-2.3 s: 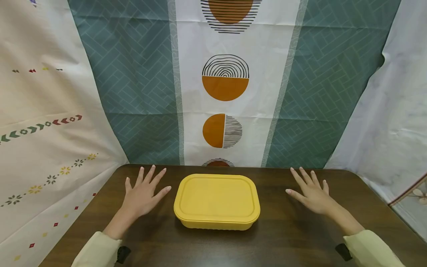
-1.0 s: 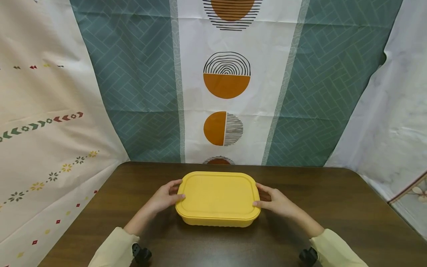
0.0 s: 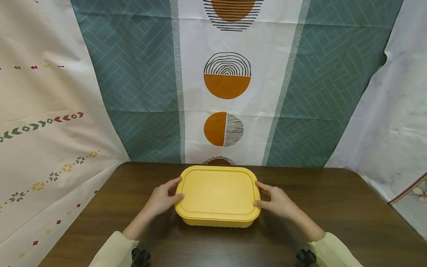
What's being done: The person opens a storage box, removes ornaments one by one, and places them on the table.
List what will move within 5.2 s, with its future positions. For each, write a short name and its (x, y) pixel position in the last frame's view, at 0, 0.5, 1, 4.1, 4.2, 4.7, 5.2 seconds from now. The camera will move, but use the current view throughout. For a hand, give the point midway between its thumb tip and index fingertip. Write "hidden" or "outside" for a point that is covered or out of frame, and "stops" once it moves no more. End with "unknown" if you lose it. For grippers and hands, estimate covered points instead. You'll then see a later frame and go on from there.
yellow box lid: (218, 192) (211, 190) (175, 198) (132, 231) stops
left hand: (180, 187) (171, 187) (132, 196) (94, 219) (96, 218) (127, 205) (162, 193)
right hand: (253, 192) (248, 188) (215, 191) (168, 237) (170, 237) (198, 215) (221, 204)

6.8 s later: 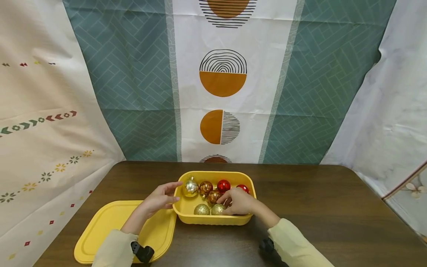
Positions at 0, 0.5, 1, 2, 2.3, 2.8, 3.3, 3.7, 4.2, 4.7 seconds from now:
gold glitter ball ornament: (218, 211) (229, 195) (248, 181) (261, 179) stops
right hand: (217, 210) (227, 194) (248, 180) (261, 176) (259, 178) (258, 178) (261, 176) (257, 176) (225, 190) (202, 204)

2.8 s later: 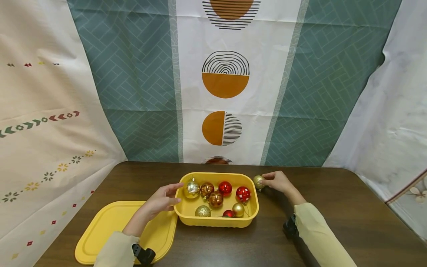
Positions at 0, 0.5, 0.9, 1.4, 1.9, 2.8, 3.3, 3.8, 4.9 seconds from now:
gold glitter ball ornament: (203, 212) (203, 212) (203, 212) (203, 212) (203, 212) (202, 212) (208, 205) (231, 188) (276, 177)
right hand: (259, 180) (263, 178) (259, 178) (227, 191) (203, 205) (199, 212) (206, 204) (229, 185) (277, 174)

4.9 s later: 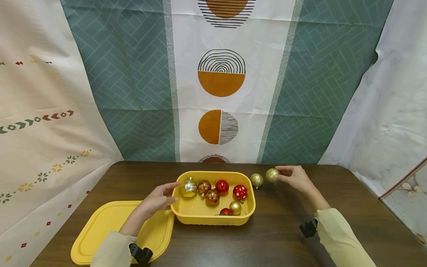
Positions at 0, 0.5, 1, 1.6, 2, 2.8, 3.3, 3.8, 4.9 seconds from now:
right hand: (274, 172) (273, 176) (270, 177) (269, 177) (270, 176) (261, 174) (233, 182) (214, 191) (207, 196)

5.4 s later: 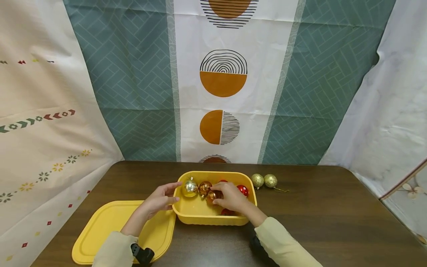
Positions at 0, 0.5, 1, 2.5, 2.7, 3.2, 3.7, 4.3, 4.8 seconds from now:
shiny copper ball ornament: (213, 197) (225, 192) (254, 177) (283, 180) stops
right hand: (209, 196) (223, 190) (253, 175) (283, 177) (283, 178) (283, 178) (282, 175) (257, 178) (234, 195)

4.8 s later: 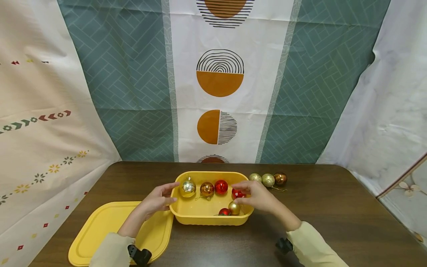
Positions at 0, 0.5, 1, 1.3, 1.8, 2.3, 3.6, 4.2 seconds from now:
red ornament with green top: (224, 212) (224, 212) (224, 212) (224, 212) (226, 206) (248, 189) (272, 201) (271, 203)
right hand: (231, 195) (222, 209) (222, 213) (222, 213) (223, 206) (246, 190) (270, 200) (270, 200)

